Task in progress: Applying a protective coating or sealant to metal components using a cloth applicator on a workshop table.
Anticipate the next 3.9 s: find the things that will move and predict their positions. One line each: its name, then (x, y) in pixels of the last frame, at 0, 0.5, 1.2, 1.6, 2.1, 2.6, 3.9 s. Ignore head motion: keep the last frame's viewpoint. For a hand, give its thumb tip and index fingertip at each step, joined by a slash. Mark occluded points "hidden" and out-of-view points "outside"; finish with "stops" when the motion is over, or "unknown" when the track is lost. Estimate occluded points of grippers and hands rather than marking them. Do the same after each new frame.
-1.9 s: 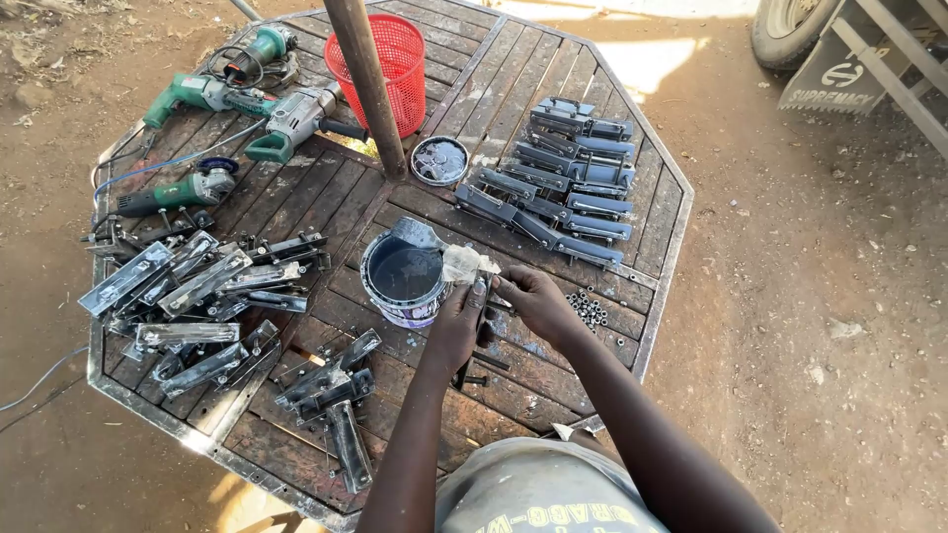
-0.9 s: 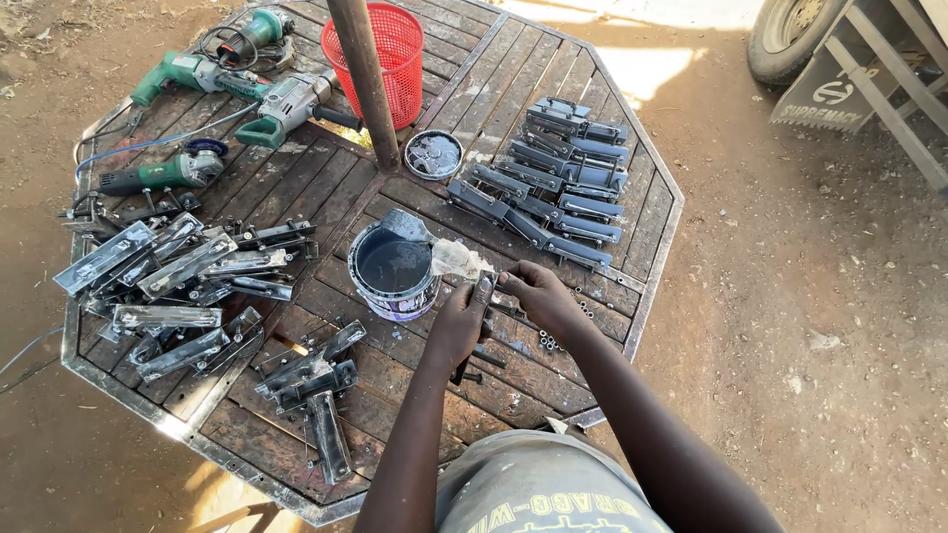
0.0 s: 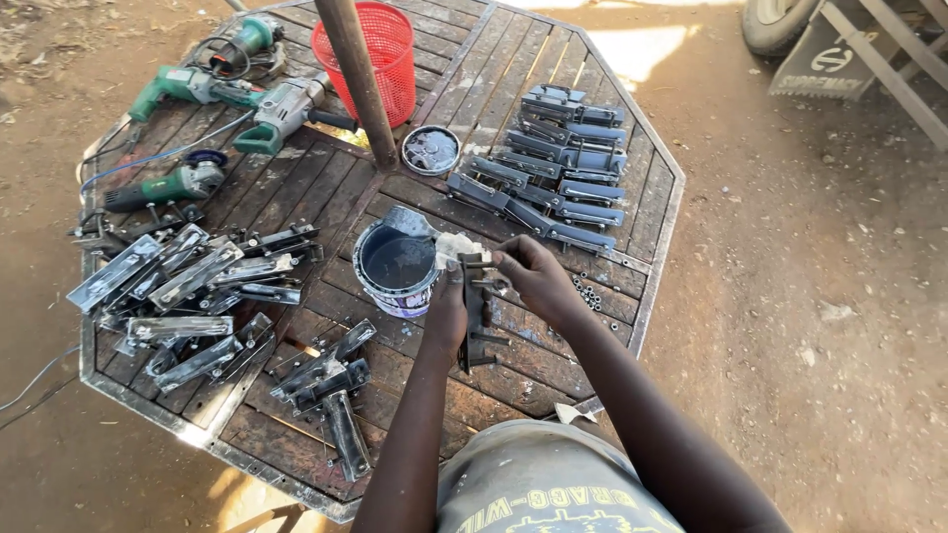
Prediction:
metal bracket with bolts: (474, 311) (446, 302) (441, 289) stops
left hand: (448, 263)/(466, 263) (430, 257)/(449, 275) (441, 251)/(434, 263) (441, 253)/(439, 267) (450, 255)/(443, 262) (449, 253)/(441, 261) (439, 256)/(436, 267)
right hand: (492, 257)/(493, 257) (487, 293)/(484, 277) (480, 274)/(468, 265) (476, 270)/(481, 254) (479, 274)/(484, 272) (470, 276)/(480, 260) (475, 264)/(474, 279)

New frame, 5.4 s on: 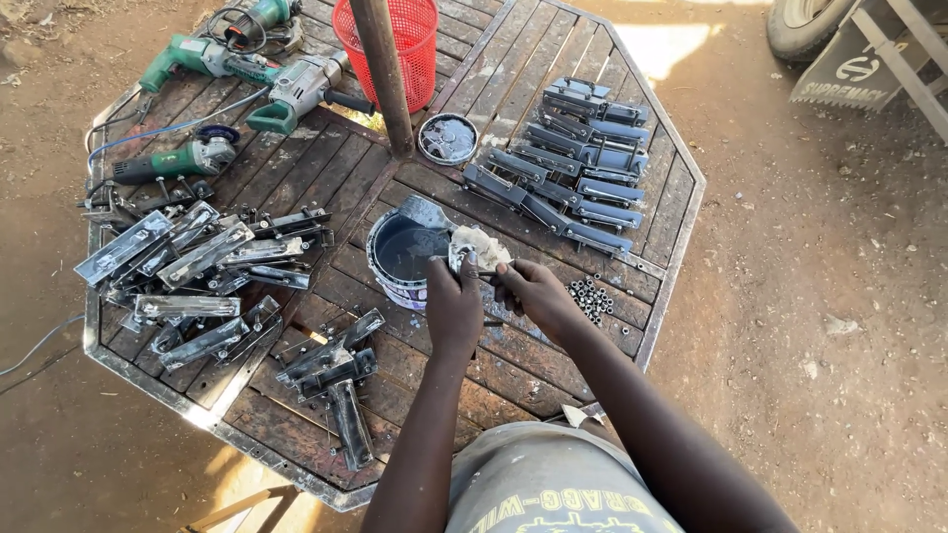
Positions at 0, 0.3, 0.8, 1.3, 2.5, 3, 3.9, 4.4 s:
metal bracket with bolts: (462, 293) (465, 293) (465, 302) (477, 353) (429, 466) (402, 416) (393, 419) (393, 419)
metal bracket with bolts: (308, 363) (308, 363) (308, 363) (308, 363) (308, 363) (308, 363) (305, 360) (258, 369)
left hand: (462, 254)/(459, 267) (465, 256)/(461, 269) (462, 266)/(459, 281) (456, 317)/(450, 331) (414, 430)/(407, 442) (401, 394)/(379, 406) (333, 365)/(322, 341) (274, 361)/(264, 367)
right hand: (499, 265)/(492, 279) (502, 267)/(497, 283) (497, 295)/(499, 271) (579, 309)/(577, 315) (434, 404)/(426, 397) (516, 356)/(517, 347) (456, 354)/(452, 352) (418, 332)/(416, 330)

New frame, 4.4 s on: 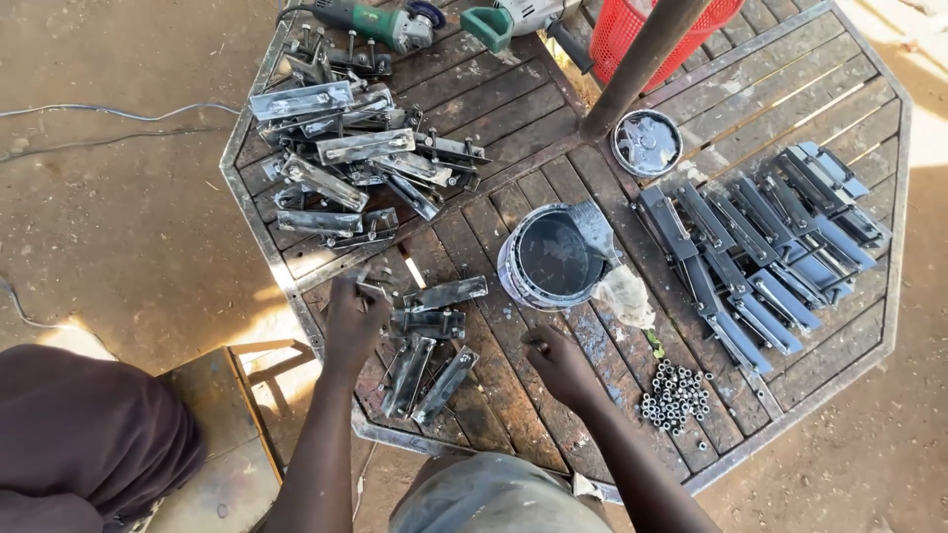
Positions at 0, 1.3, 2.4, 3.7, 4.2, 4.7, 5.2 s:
metal bracket with bolts: (370, 296) (452, 340) (455, 408) (538, 490) (521, 488) (485, 435) (507, 474)
left hand: (389, 298)/(376, 296) (426, 285)/(421, 291) (412, 360)/(433, 358) (488, 433)/(475, 413) (451, 423)/(447, 415) (424, 426)/(445, 416) (435, 412)/(451, 405)
right hand: (528, 346)/(524, 339) (520, 383)/(488, 356) (518, 419)/(507, 416) (611, 508)/(599, 486) outside/(596, 526) outside/(615, 503) outside

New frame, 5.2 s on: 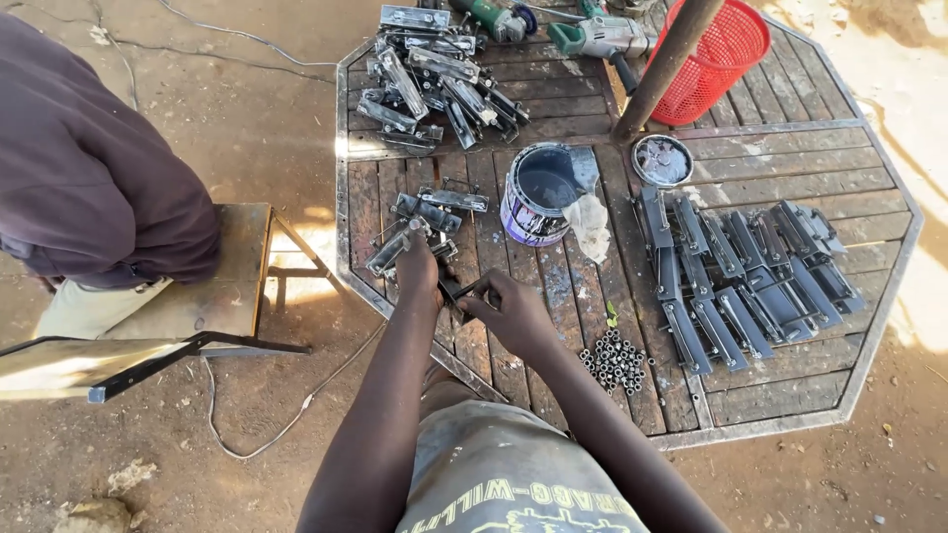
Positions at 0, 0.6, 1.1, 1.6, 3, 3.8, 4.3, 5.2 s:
metal bracket with bolts: (440, 272) (442, 272) (447, 276) (443, 272) (476, 277) (485, 271) (489, 278) (490, 286)
left hand: (406, 237)/(420, 255) (420, 230)/(416, 255) (427, 230)/(417, 256) (418, 231)/(398, 254) (484, 223)/(478, 239) (490, 215)/(481, 232) (511, 223)/(499, 241) (513, 230)/(506, 245)
right hand: (465, 301)/(475, 296) (495, 304)/(504, 285) (471, 290)/(476, 284) (489, 299)/(491, 286) (520, 259)/(514, 255) (533, 255)/(523, 228) (534, 238)/(527, 236) (538, 242)/(530, 248)

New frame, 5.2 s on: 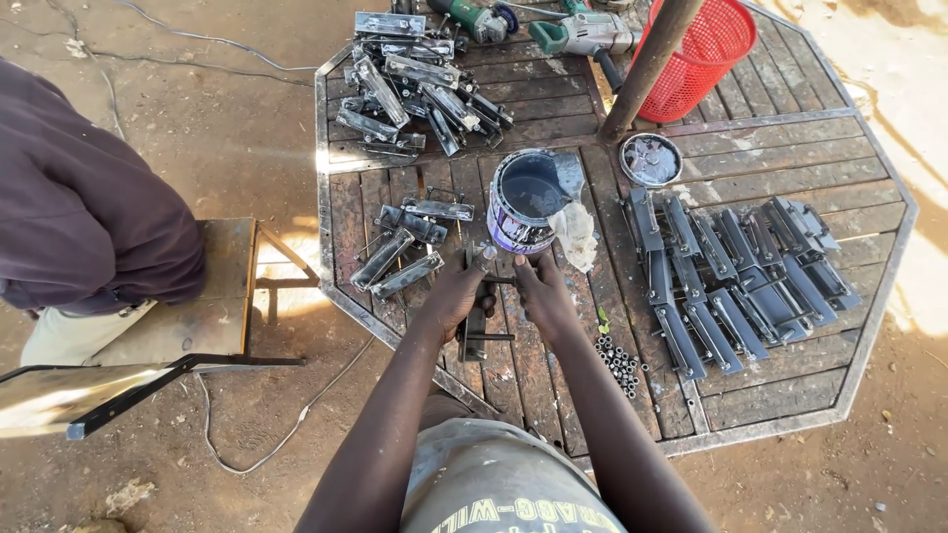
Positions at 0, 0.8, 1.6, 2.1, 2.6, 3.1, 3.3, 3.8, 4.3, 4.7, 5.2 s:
left hand: (496, 248)/(490, 262) (492, 255)/(488, 270) (488, 254)/(485, 262) (488, 256)/(487, 269) (485, 258)/(482, 272) (496, 259)/(495, 285) (492, 260)/(493, 280) (491, 254)/(489, 279) (488, 251)/(487, 277) stops
right hand: (521, 261)/(513, 266) (511, 280)/(496, 266) (510, 271)/(496, 266) (522, 286)/(508, 266) (529, 270)/(507, 262) (517, 275)/(509, 265) (508, 286)/(508, 266) (515, 272)/(516, 274) (511, 282)/(522, 254) (513, 272)/(518, 273) (518, 280)/(528, 249)

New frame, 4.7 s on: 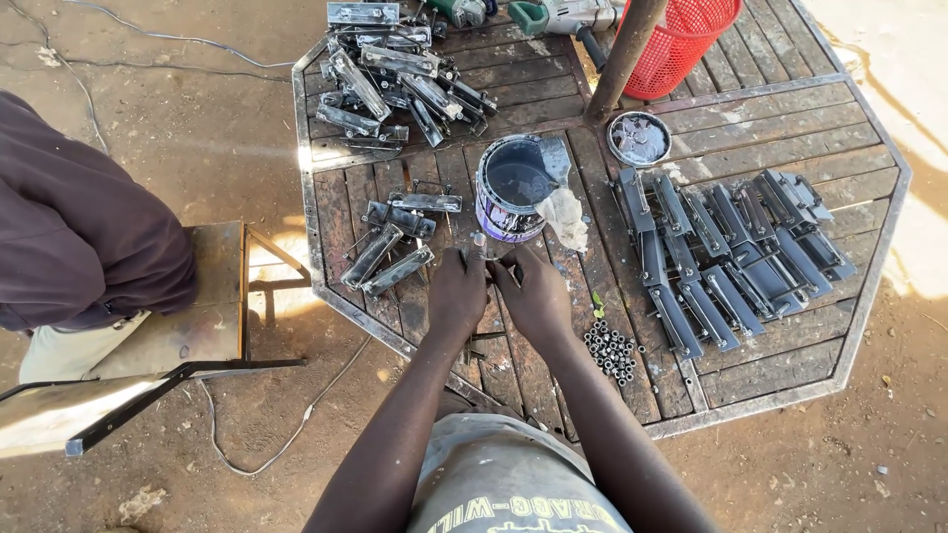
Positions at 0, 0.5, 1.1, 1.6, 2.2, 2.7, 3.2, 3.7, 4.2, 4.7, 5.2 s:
metal bracket with bolts: (471, 301) (471, 296) (472, 296) (474, 299) (472, 302) (423, 320) (425, 293) stops
metal bracket with bolts: (425, 203) (425, 203) (425, 203) (425, 203) (425, 203) (425, 203) (425, 203) (437, 203) (412, 165) (420, 184) (427, 207)
left hand: (472, 241)/(473, 265) (470, 238)/(471, 262) (478, 235)/(474, 265) (482, 237)/(478, 267) (476, 243)/(475, 269) (449, 282)/(417, 282) (420, 228)/(410, 234) (440, 214)/(435, 179) (405, 151)/(411, 147) (418, 159)/(442, 183) (442, 184)/(450, 201)
right hand: (495, 265)/(501, 265) (501, 272)/(509, 240) (504, 273)/(504, 242) (505, 270)/(500, 256) (507, 288)/(509, 268) (547, 324)/(554, 324) (606, 336)/(611, 337) (512, 313)/(510, 314) (503, 281)/(504, 280) (433, 178)/(438, 175) (452, 163)/(455, 159)

